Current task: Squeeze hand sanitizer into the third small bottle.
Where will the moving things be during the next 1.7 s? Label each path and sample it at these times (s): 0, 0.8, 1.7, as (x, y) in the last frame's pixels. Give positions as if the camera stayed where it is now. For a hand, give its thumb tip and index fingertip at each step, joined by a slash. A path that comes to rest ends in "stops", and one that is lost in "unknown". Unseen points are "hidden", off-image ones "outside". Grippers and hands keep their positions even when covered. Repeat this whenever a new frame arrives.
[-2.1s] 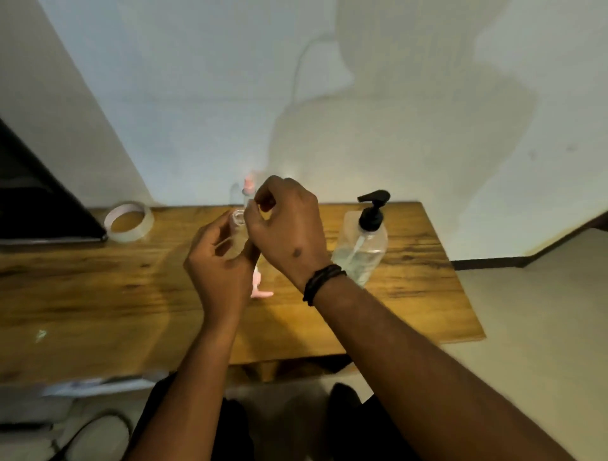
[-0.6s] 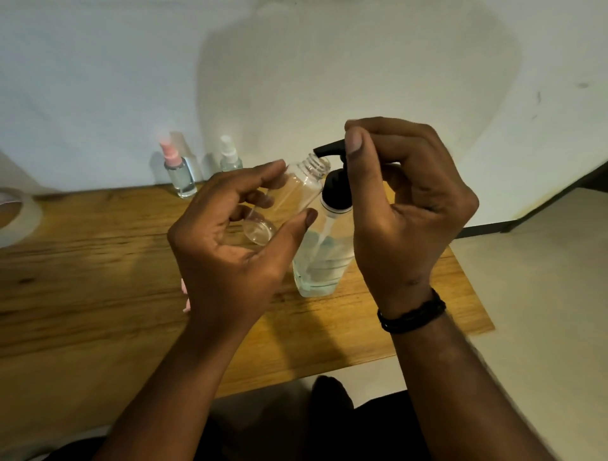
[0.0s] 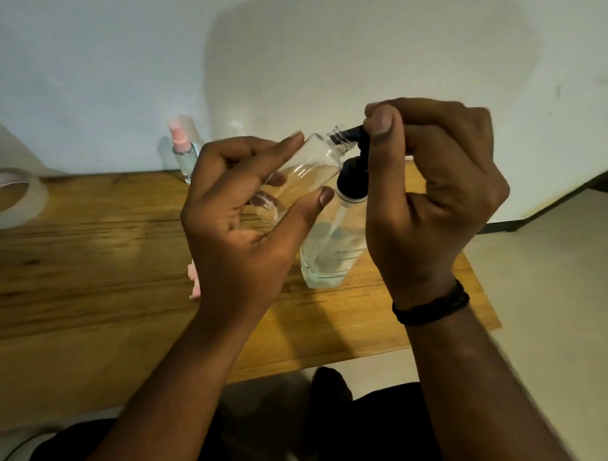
left hand: (317, 185)/(281, 135) (299, 183)/(264, 146) (298, 186)/(270, 152)
right hand: (398, 115)/(368, 142) (389, 115)/(362, 148) (385, 123)/(374, 144)

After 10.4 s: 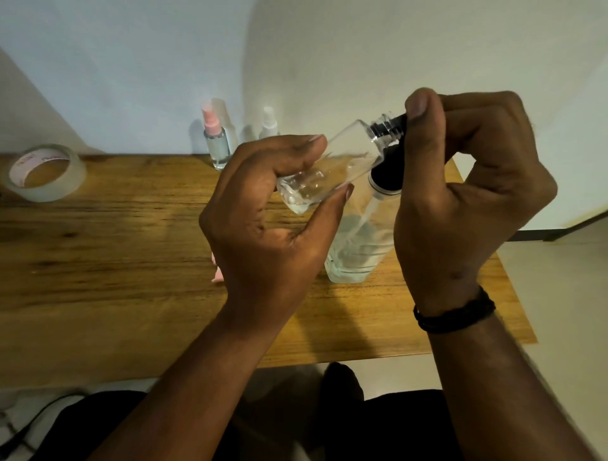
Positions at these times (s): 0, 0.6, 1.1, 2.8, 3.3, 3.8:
right hand: (437, 97)/(427, 124) (439, 95)/(426, 123) (436, 95)/(417, 129) (430, 101)/(424, 127) (439, 100)/(430, 131) (426, 102)/(413, 130)

